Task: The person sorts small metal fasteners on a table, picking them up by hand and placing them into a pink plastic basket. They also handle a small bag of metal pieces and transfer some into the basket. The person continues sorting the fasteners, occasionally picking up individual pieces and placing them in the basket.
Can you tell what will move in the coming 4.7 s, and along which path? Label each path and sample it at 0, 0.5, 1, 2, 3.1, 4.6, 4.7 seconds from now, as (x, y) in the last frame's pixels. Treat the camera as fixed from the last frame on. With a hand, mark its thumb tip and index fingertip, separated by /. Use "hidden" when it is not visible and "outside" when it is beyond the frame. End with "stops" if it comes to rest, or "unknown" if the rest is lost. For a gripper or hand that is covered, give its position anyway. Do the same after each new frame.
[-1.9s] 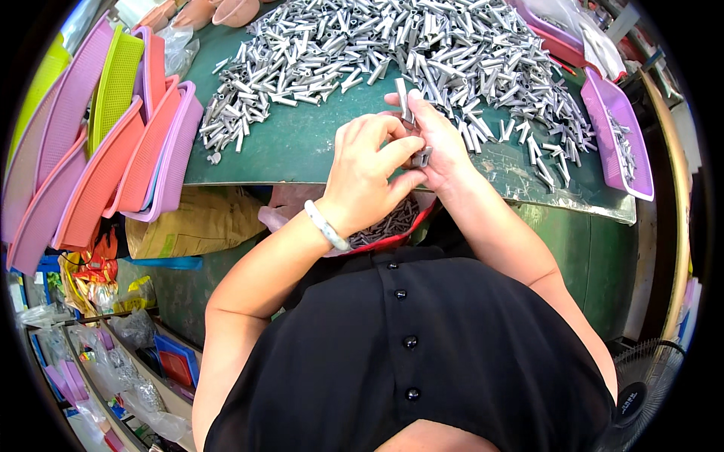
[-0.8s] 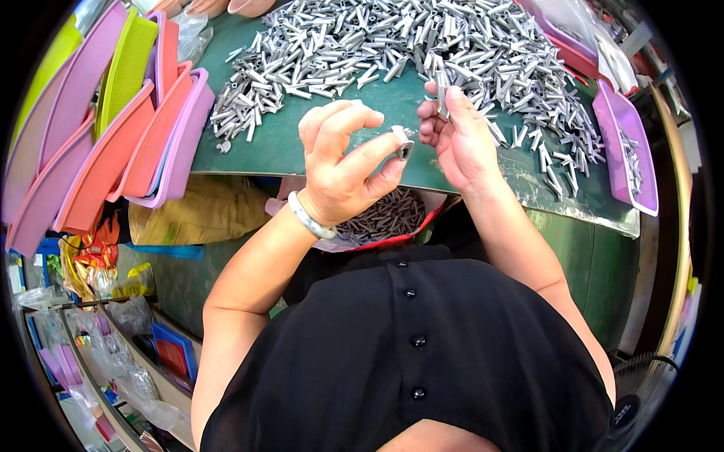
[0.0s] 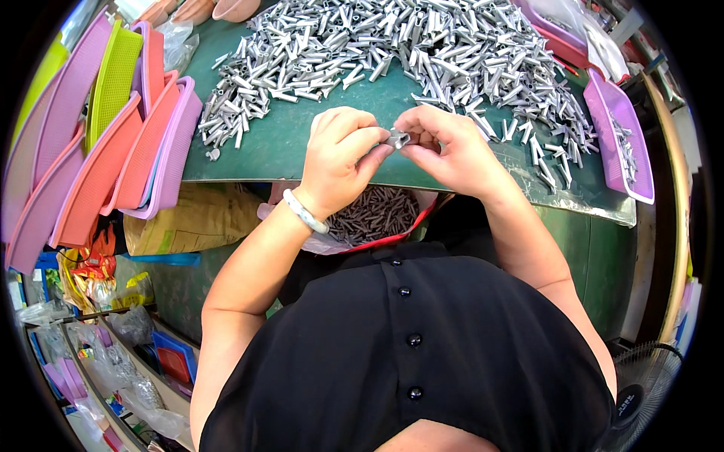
small metal fastener: (397, 139) (382, 150) hidden hidden hidden hidden hidden
handful of metal fasteners: hidden hidden (475, 118) (517, 130) (426, 163) (417, 137) (416, 137)
left hand: (383, 149)/(383, 136) (369, 155)/(370, 143) (364, 220)/(364, 207) (472, 127)/(466, 113) (384, 146)/(386, 135) (376, 173)/(365, 165) (375, 173)/(363, 166)
right hand: (408, 155)/(399, 131) (450, 137)/(462, 109) (472, 127)/(475, 112) (524, 103)/(512, 101) (405, 129)/(392, 119) (413, 107)/(407, 87) (412, 108)/(407, 88)

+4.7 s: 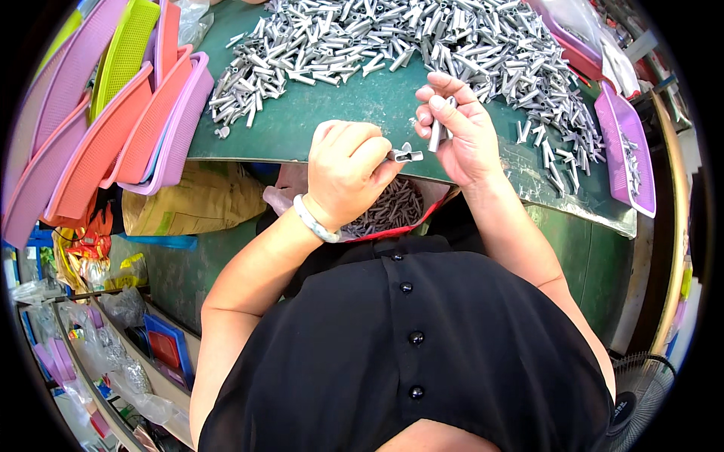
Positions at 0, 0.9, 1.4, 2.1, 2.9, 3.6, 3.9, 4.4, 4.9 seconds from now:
handful of metal fasteners: (439, 128) (639, 156) (465, 114) (463, 118) hidden hidden hidden hidden hidden
small metal fastener: hidden hidden hidden hidden (423, 130) (400, 160) hidden hidden hidden
left hand: (395, 160)/(385, 151) (434, 155)/(429, 137) (463, 135)/(451, 126) (410, 146)/(409, 134) (410, 153)/(407, 121) (393, 164)/(396, 154) (375, 208)/(375, 192) (386, 193)/(383, 175) (397, 182)/(395, 166)
right hand: (438, 99)/(433, 79) (648, 129)/(642, 129) (479, 94)/(468, 71) (473, 118)/(466, 76) (445, 112)/(416, 93) (442, 84)/(463, 46) (445, 84)/(460, 61) (460, 122)/(472, 100) (487, 126)/(488, 103)

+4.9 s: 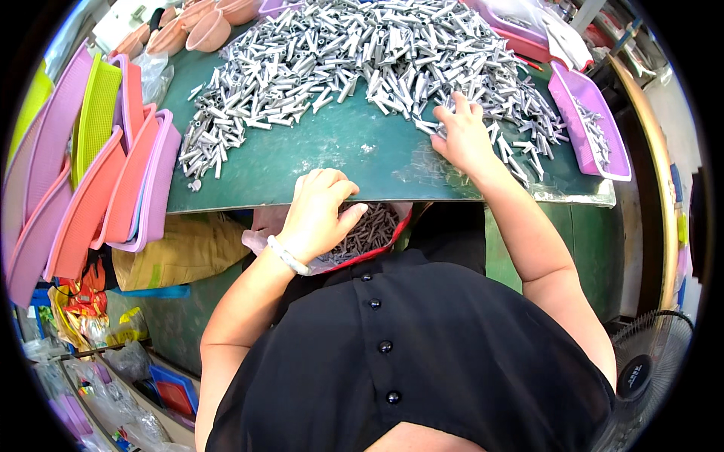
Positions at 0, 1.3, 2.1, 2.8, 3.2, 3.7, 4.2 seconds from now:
handful of metal fasteners: hidden (414, 115) (383, 125) (365, 135) (365, 137) (370, 140) (368, 152)
small metal fastener: hidden hidden (377, 157) (365, 172) (365, 180) (351, 220) hidden
left hand: (358, 209)/(354, 194) (424, 137)/(408, 128) (363, 169)/(366, 156) (355, 186)/(354, 175) (355, 191)/(354, 180) (339, 226)/(339, 211) (343, 165)/(342, 163)
right hand: (440, 136)/(437, 113) (420, 112)/(421, 98) (391, 113)/(385, 104) (374, 126)/(369, 113) (374, 127)/(369, 115) (382, 127)/(370, 114) (380, 146)/(362, 134)

